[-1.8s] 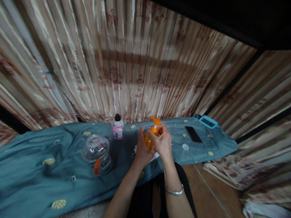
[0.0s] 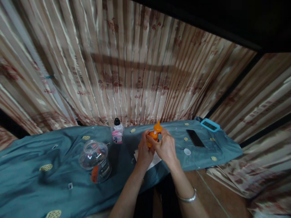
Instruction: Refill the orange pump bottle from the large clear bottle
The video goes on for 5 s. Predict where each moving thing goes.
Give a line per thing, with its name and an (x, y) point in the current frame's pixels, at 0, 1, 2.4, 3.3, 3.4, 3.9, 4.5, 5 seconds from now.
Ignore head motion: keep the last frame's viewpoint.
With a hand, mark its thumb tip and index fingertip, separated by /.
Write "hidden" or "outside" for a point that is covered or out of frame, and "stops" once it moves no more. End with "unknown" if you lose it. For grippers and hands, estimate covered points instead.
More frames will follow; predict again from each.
left hand: (156, 141)/(151, 132) (156, 143)/(152, 134) (157, 146)/(151, 132) (159, 144)/(150, 132) (159, 144)/(150, 131) (159, 145)/(150, 132) (158, 145)/(150, 131) (161, 144)/(152, 133)
right hand: (150, 134)/(153, 133) (151, 141)/(153, 133) (151, 141)/(154, 132) (153, 136)/(153, 132) (154, 136)/(153, 131) (154, 138)/(150, 134) (155, 141)/(152, 133) (153, 139)/(157, 134)

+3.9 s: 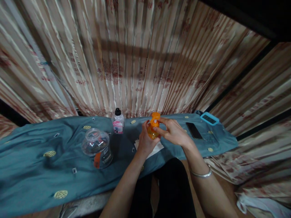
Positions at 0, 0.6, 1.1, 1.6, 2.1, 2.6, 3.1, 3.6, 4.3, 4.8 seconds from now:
left hand: (159, 135)/(150, 123) (158, 135)/(150, 121) (161, 134)/(153, 123) (157, 133)/(156, 127) (156, 133)/(154, 126) (157, 133)/(154, 125) (157, 135)/(150, 124) (159, 135)/(149, 122) stops
right hand: (154, 128)/(151, 125) (156, 130)/(152, 123) (154, 129)/(157, 125) (155, 132)/(153, 125) (153, 131)/(153, 124) (153, 130)/(153, 123) (151, 130)/(153, 123) (151, 129)/(153, 123) (150, 132)/(149, 127) (150, 129)/(154, 124)

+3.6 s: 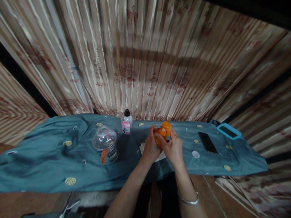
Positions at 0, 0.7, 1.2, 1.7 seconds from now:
left hand: (166, 141)/(156, 126) (165, 142)/(156, 126) (163, 138)/(156, 125) (161, 151)/(157, 136)
right hand: (157, 133)/(161, 127) (156, 136)/(156, 131) (156, 133)/(161, 128) (153, 144)/(164, 129)

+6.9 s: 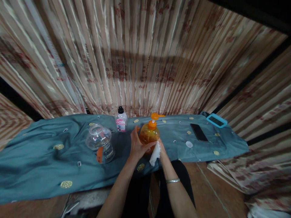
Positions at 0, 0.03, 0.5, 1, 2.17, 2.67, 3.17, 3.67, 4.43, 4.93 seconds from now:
orange pump bottle: (149, 136) (149, 136) (148, 136) (146, 136) (140, 135) (131, 134) (123, 131) (152, 129) (164, 117) (166, 117)
white tissue: (155, 154) (155, 154) (159, 142) (154, 143) hidden (154, 154) (143, 153) (145, 156) (148, 155) (144, 150)
left hand: (154, 143)/(139, 126) (154, 143)/(138, 127) (152, 146)/(141, 132) (152, 146)/(141, 130) (147, 142)/(139, 131) (140, 140)/(130, 129) (135, 138)/(123, 125) (155, 137)/(149, 126) (136, 146)/(139, 138) (135, 150)/(128, 137)
right hand: (155, 132)/(149, 134) (155, 132)/(149, 134) (156, 121)/(154, 120) (149, 118)/(146, 121) unknown

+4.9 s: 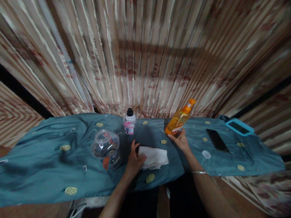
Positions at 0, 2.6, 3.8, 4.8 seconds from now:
white tissue: (154, 157) (171, 182) stops
small bottle with pink label: (130, 124) (157, 149) (155, 147) (157, 146)
black bottle cap: (130, 111) (161, 138) (163, 138) (188, 147)
left hand: (143, 156)/(135, 140) (162, 156)/(153, 142) stops
right hand: (168, 134)/(180, 127) (154, 152)/(161, 141) (161, 141)/(165, 131) (175, 142)/(176, 141)

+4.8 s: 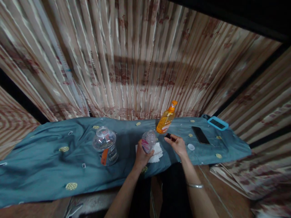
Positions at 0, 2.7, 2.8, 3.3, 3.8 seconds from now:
large clear bottle with orange handle: (105, 147) (165, 171) (170, 170) (173, 157) (180, 162)
right hand: (164, 137)/(165, 137) (155, 198)/(159, 176) (162, 189)/(165, 173) (173, 174)/(181, 156) (177, 176)/(185, 158)

